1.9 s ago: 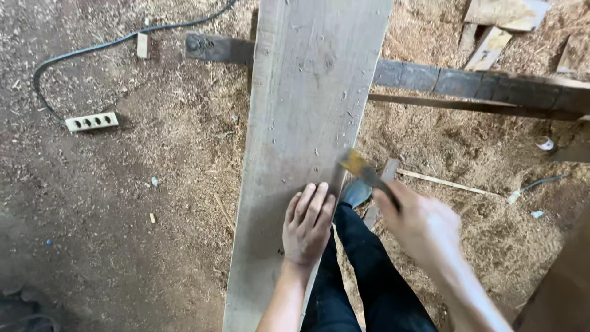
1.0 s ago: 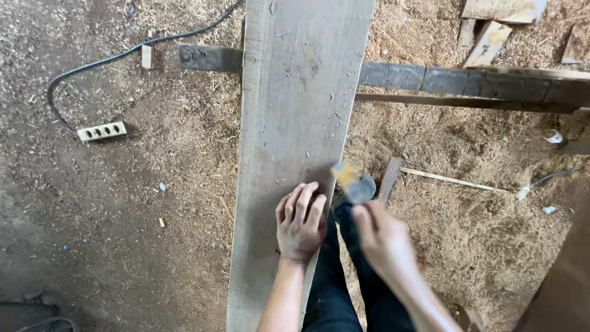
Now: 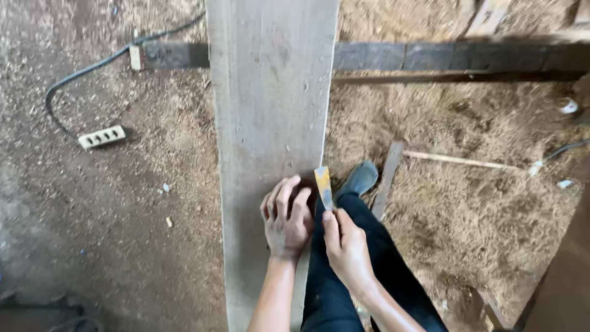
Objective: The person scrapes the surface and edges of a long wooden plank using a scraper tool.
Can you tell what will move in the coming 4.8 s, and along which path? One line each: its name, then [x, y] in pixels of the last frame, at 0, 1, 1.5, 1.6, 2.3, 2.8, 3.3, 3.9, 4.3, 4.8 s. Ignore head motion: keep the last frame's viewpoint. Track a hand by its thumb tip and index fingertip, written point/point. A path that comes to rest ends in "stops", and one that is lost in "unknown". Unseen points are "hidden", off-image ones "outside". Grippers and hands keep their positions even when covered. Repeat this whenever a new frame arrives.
rusty metal scraper: [326, 196] [325, 191] [321, 196] [321, 172] [325, 191] [317, 226] [323, 221] [316, 236] [317, 231] [320, 222]
left hand: [303, 197]/[307, 187] [307, 204]/[302, 185] [302, 213]/[299, 199] [303, 211]/[300, 201] [302, 211]/[301, 199] [297, 220]/[299, 205] [297, 228]/[296, 215] [296, 227]/[297, 211] [296, 227]/[296, 212] [302, 245]/[293, 219]
right hand: [328, 207]/[329, 219] [324, 211]/[323, 213] [323, 208]/[325, 217] [323, 205]/[325, 216] [327, 216]/[326, 226] [317, 237]/[316, 248] [323, 239]/[324, 248] [315, 247]/[314, 256] [315, 245]/[314, 264] [317, 245]/[312, 259]

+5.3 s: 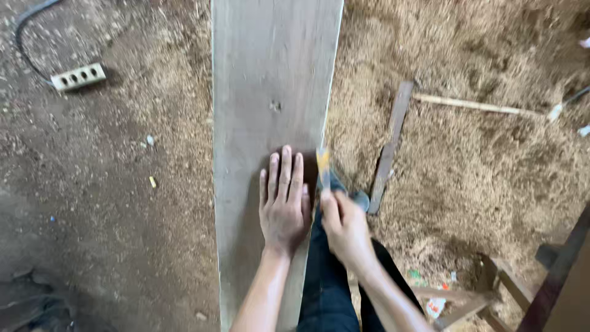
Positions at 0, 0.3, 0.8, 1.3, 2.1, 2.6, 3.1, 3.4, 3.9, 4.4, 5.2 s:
rusty metal scraper: [324, 177] [325, 189] [325, 156] [317, 169] [327, 142] [324, 172] [326, 180] [327, 178] [327, 187] [327, 177] [323, 157]
right hand: [325, 184]/[325, 204] [323, 191]/[326, 205] [324, 179]/[326, 191] [320, 177]/[322, 187] [328, 171]/[330, 185] [325, 176]/[329, 189] [330, 195]/[330, 206] [330, 184]/[330, 196] [328, 205]/[330, 219] [331, 198]/[332, 209] [325, 183]/[326, 205]

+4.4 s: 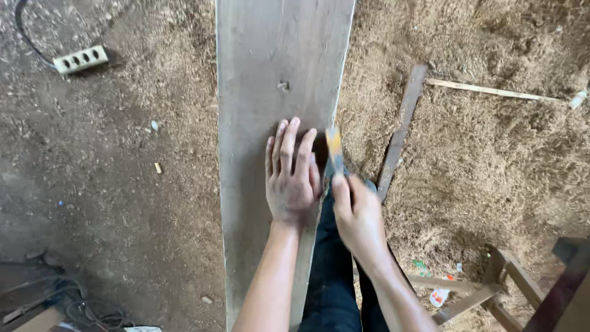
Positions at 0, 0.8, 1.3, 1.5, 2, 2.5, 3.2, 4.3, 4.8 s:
rusty metal scraper: [336, 160] [334, 138] [334, 155] [343, 116] [337, 149] [335, 142] [336, 141] [336, 153] [336, 155]
right hand: [339, 181]/[340, 193] [334, 165]/[334, 188] [335, 161]/[337, 178] [340, 146]/[338, 168] [336, 153]/[336, 178] [333, 159]/[335, 176] [336, 166]/[339, 183] [335, 164]/[337, 179] [336, 181]/[338, 200]

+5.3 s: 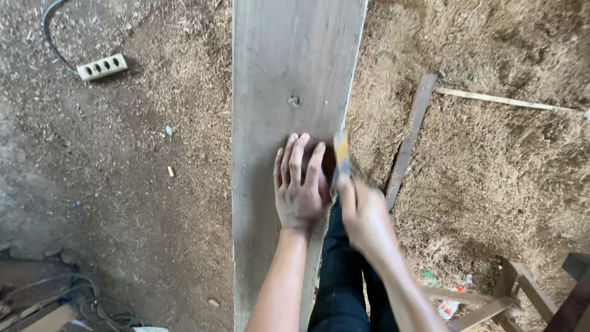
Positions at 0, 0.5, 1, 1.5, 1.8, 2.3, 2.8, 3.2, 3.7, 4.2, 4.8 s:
rusty metal scraper: [343, 163] [346, 162] [347, 144] [344, 183] [342, 178] [347, 142] [342, 169] [347, 166] [351, 134] [355, 172] [356, 139]
left hand: [319, 167]/[320, 141] [320, 170]/[320, 146] [325, 168]/[321, 145] [319, 162]/[320, 141] [320, 164]/[320, 141] [325, 168]/[319, 144] [320, 163]/[318, 141] [320, 166]/[320, 144] [319, 166]/[319, 144] [330, 161]/[331, 137] [325, 160]/[324, 136]
right hand: [341, 179]/[345, 196] [346, 164]/[345, 188] [342, 171]/[336, 189] [340, 186]/[337, 205] [342, 178]/[336, 199] [343, 166]/[340, 188] [343, 166]/[340, 191] [348, 169]/[344, 192] [349, 159]/[343, 184] [354, 182]/[347, 202] [346, 156]/[338, 172]

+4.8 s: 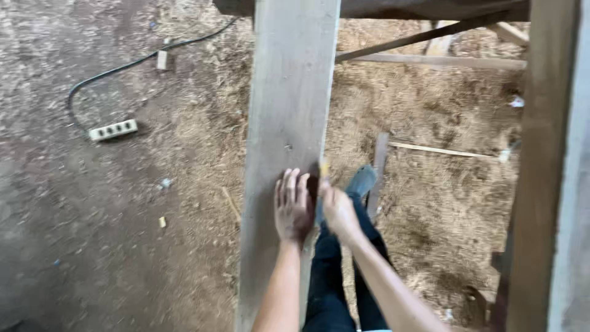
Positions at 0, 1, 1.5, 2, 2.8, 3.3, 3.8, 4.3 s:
rusty metal scraper: [324, 178] [322, 178] [322, 202] [322, 182] [324, 195] [321, 185] stops
right hand: [318, 191]/[314, 205] [322, 192]/[321, 206] [322, 205]/[323, 221] [321, 198]/[321, 215] [323, 191]/[324, 207] [319, 196]/[321, 213] [320, 183]/[321, 200] [321, 198]/[323, 220]

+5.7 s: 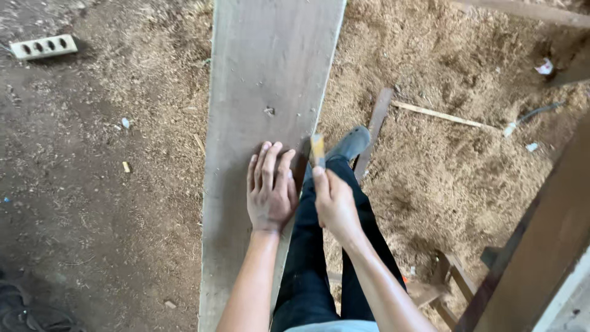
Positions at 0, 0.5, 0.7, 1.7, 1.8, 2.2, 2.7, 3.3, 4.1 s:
rusty metal scraper: [319, 159] [317, 160] [318, 163] [310, 162] [314, 167] [310, 178] [318, 150] [314, 176] [317, 148]
right hand: [318, 169]/[314, 187] [315, 171]/[310, 189] [315, 173]/[310, 192] [308, 181]/[306, 198] [309, 184]/[308, 201] [310, 171]/[306, 183] [316, 172]/[311, 195] stops

